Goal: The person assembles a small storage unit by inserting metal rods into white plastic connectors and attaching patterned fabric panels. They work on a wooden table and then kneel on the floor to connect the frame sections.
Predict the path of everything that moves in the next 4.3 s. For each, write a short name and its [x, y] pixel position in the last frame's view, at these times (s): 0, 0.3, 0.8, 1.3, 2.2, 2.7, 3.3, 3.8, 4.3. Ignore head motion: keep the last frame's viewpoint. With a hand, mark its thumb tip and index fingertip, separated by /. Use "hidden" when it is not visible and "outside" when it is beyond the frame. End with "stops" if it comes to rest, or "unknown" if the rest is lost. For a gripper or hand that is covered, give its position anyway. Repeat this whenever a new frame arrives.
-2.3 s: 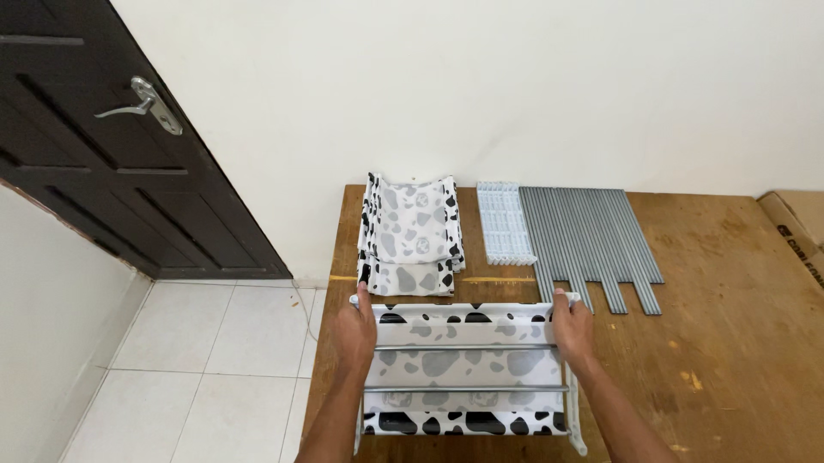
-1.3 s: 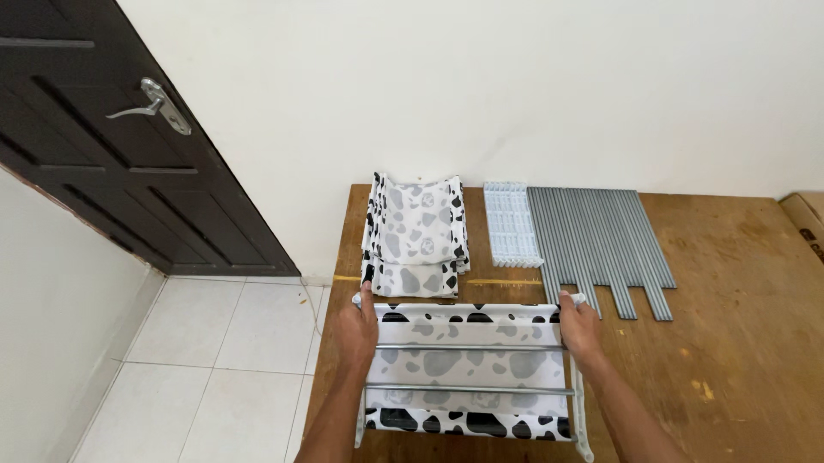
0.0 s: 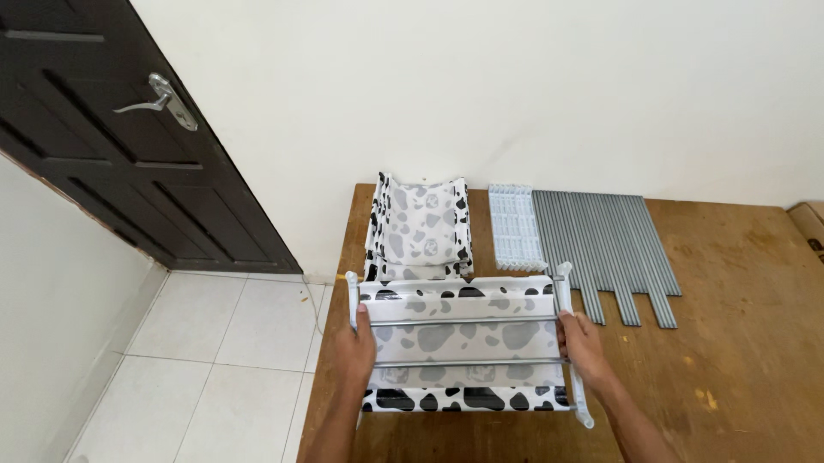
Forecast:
cow-print fabric shelf panel: [463, 345] [465, 347] [463, 346] [462, 347] [454, 323] [447, 322] [445, 354] [447, 366] [439, 363]
white plastic connector bar: [570, 345] [578, 338] [578, 343] [579, 347] [575, 293] [563, 289] [577, 313] [561, 318] [551, 320]
white plastic connector bar: [355, 337] [362, 344] [360, 341] [355, 342] [350, 314] [342, 322] [352, 341] [357, 361] [354, 361]
gray metal rod: [463, 320] [466, 322] [465, 320] [462, 314] [468, 268] [452, 279] [468, 287] [455, 299] [447, 303]
gray metal rod: [466, 363] [466, 364] [464, 362] [464, 358] [460, 306] [451, 317] [464, 326] [451, 338] [444, 341]
left hand: [363, 306]/[370, 335] [366, 307]/[365, 334] [366, 299]/[367, 330] [359, 299]/[362, 332] [354, 310]/[348, 299] [344, 310]/[348, 320] [353, 335]/[356, 341] [362, 354]/[357, 354] [326, 349]/[318, 343]
right hand: [562, 310]/[560, 329] [567, 311]/[561, 335] [568, 310]/[566, 335] [569, 309]/[565, 332] [566, 310]/[567, 327] [557, 309]/[556, 326] [572, 324]/[570, 343] [558, 330]/[559, 348] [547, 332]/[547, 350]

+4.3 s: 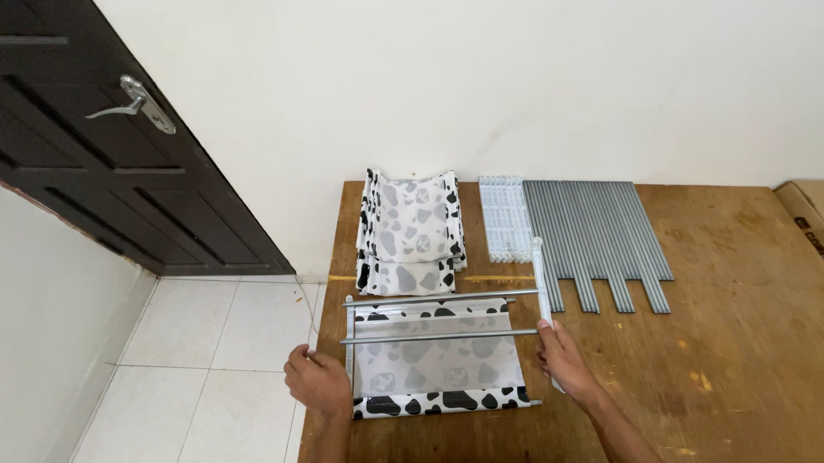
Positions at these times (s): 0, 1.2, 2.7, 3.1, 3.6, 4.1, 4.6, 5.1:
white plastic connector bar: [545, 311] [515, 310] [467, 297] [483, 266] [485, 251] [480, 229] [480, 226] [484, 218]
gray metal rod: [440, 298] [409, 308] [445, 254] [381, 325] [390, 326] [392, 322] [416, 307] [452, 240]
gray metal rod: [438, 337] [379, 364] [442, 258] [379, 330] [392, 329] [394, 324] [418, 309] [455, 241]
left hand: [318, 349]/[310, 344] [494, 333]/[470, 341] [466, 259]/[449, 277] [460, 268]/[443, 276] [452, 286]/[442, 297] [451, 285]/[441, 298] [449, 290]/[440, 302] [460, 233]/[457, 247]
right hand: [542, 323]/[541, 341] [519, 325]/[515, 346] [471, 335]/[473, 328] [493, 313]/[497, 321] [483, 286]/[494, 280] [484, 285]/[486, 273] [480, 275]/[485, 262] [424, 327]/[416, 324]

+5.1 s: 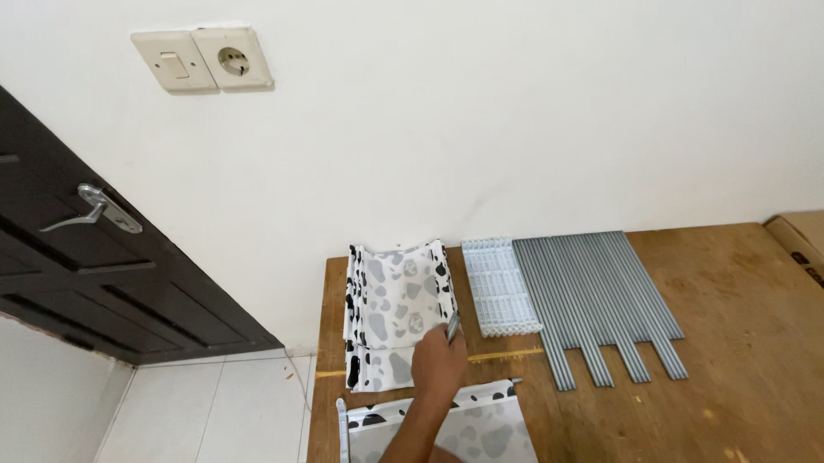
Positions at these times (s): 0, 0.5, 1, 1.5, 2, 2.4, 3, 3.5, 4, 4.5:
gray metal rod: [449, 334] [455, 366] [477, 381] [613, 352] [707, 341] [727, 343] [698, 322] [676, 296] [687, 298] [686, 291]
gray metal rod: [453, 336] [448, 366] [471, 382] [606, 351] [702, 341] [722, 344] [694, 323] [672, 296] [683, 298] [682, 292]
left hand: [457, 326]/[456, 341] [448, 330]/[457, 337] [470, 349]/[480, 354] [622, 438]/[625, 438] [729, 407]/[720, 403] [766, 409]/[751, 405] [739, 401]/[717, 398] [726, 395]/[711, 398] [732, 398]/[717, 403] [702, 401]/[694, 406]
right hand: [431, 436]/[421, 431] [465, 414]/[452, 425] outside [632, 446]/[619, 453] [738, 418]/[727, 424] [758, 416]/[745, 420] [720, 389]/[713, 402] [705, 363]/[704, 357] [714, 366]/[716, 345] [711, 366]/[708, 337]

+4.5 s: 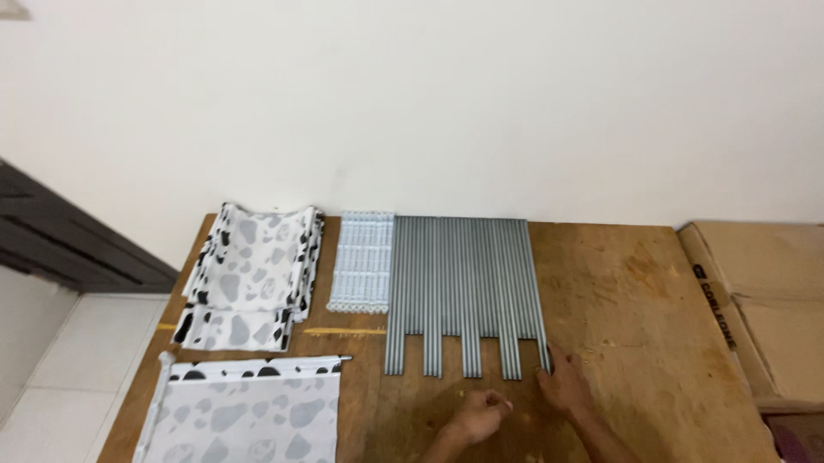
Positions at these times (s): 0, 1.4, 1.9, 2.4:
cow-print fabric shelf panel: [245, 418] [245, 418] [228, 427] [198, 441]
white plastic connector bar: [152, 412] [167, 410] [139, 404] [99, 400]
left hand: [509, 405]/[506, 408] [180, 403]/[173, 384] [154, 402]/[154, 387] [115, 398]/[121, 377]
right hand: [540, 372]/[551, 342] [332, 412]/[354, 391] [269, 377]/[279, 347] [218, 378]/[227, 367]

